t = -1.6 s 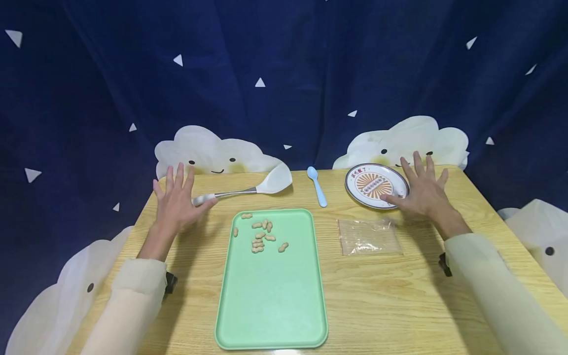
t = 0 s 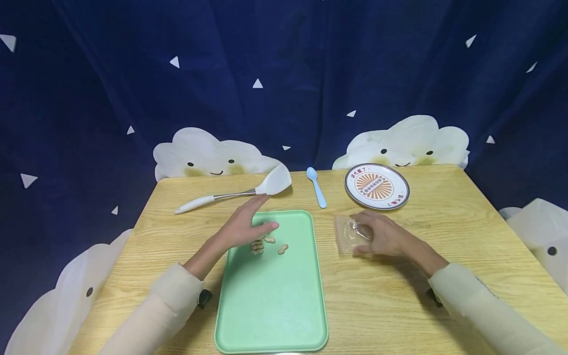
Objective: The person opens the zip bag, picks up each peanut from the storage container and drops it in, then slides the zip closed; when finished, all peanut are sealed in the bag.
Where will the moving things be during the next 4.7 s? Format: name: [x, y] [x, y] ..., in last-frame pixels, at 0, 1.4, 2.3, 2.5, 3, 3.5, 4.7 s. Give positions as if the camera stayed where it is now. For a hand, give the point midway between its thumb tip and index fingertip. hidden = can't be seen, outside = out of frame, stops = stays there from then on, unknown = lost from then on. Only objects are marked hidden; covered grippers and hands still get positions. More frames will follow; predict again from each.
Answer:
clear plastic zip bag: [359, 236] [350, 238] [353, 242] stops
left hand: [275, 209] [332, 229] [329, 234] [332, 234] [331, 235] [333, 233] [332, 230]
right hand: [354, 233] [341, 236] [340, 229] [336, 231] [338, 234] [339, 235] [345, 226]

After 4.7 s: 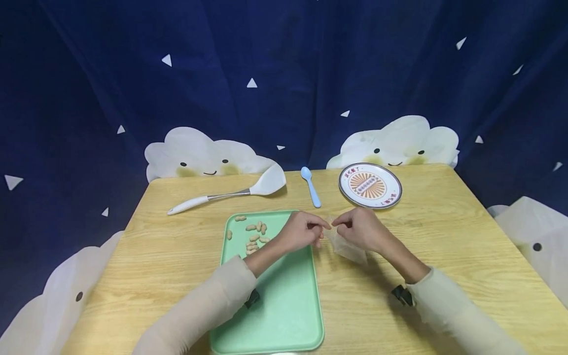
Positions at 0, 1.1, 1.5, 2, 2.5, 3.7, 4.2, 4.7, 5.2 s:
clear plastic zip bag: [347, 244] [346, 240] [346, 236] [346, 233] stops
peanut in shell: [251, 227] [251, 227] [251, 227] [251, 227] [251, 227] hidden [252, 227] [259, 217] [295, 214]
left hand: [327, 229] [327, 236] [328, 234] [328, 232] [325, 229] [254, 222] [253, 229] [262, 218] [297, 213]

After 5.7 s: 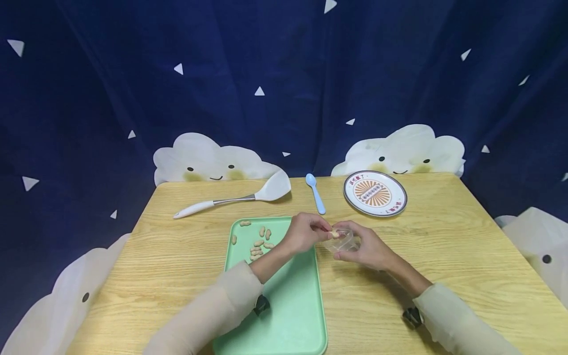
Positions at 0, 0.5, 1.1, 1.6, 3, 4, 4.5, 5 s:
peanut in shell: [263, 232] [263, 232] [263, 232] [263, 232] [304, 223] hidden hidden hidden
left hand: [334, 233] [319, 228] [273, 222] [265, 229] [306, 222] [315, 228] [280, 224] [271, 229]

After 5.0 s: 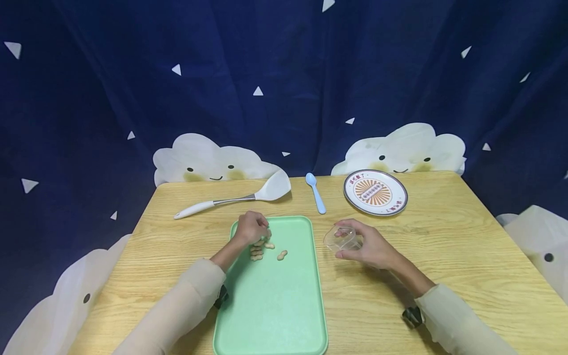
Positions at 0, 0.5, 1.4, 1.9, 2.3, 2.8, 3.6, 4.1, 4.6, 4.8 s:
peanut in shell: [268, 234] [268, 234] [310, 228] [338, 235] hidden hidden hidden hidden hidden hidden
peanut in shell: [259, 243] [259, 243] [259, 243] [259, 243] [259, 243] [259, 243] [259, 242] [261, 233] [290, 229] [304, 231]
left hand: [271, 230] [272, 234] [311, 226] [336, 234] [322, 230] [284, 228] [262, 240] [264, 233] [293, 228] [307, 229]

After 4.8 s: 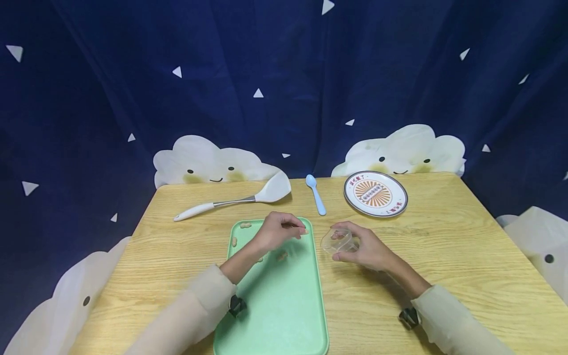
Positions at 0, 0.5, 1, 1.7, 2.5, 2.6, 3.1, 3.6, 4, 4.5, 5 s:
peanut in shell: [304, 232] [333, 236] hidden hidden hidden hidden hidden hidden hidden hidden hidden
peanut in shell: [269, 247] [269, 247] [269, 247] [269, 247] [271, 246] [273, 245] [294, 236] [328, 234] [337, 237] hidden hidden
left hand: [307, 230] [332, 235] [314, 228] [275, 239] [273, 246] [274, 245] [297, 236] [326, 233] [335, 237] [305, 239] [289, 249]

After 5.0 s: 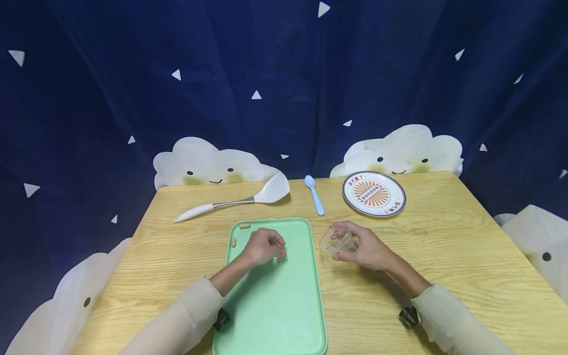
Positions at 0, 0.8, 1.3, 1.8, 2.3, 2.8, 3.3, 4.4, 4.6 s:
peanut in shell: [281, 257] [287, 248] [306, 234] [334, 239] hidden hidden hidden hidden hidden
peanut in shell: hidden hidden hidden [256, 252] [256, 252] [256, 252] [256, 252] [257, 249] [262, 239]
left hand: [287, 249] [290, 249] [309, 234] [335, 238] [321, 234] [281, 236] [261, 249] [260, 247] [266, 239]

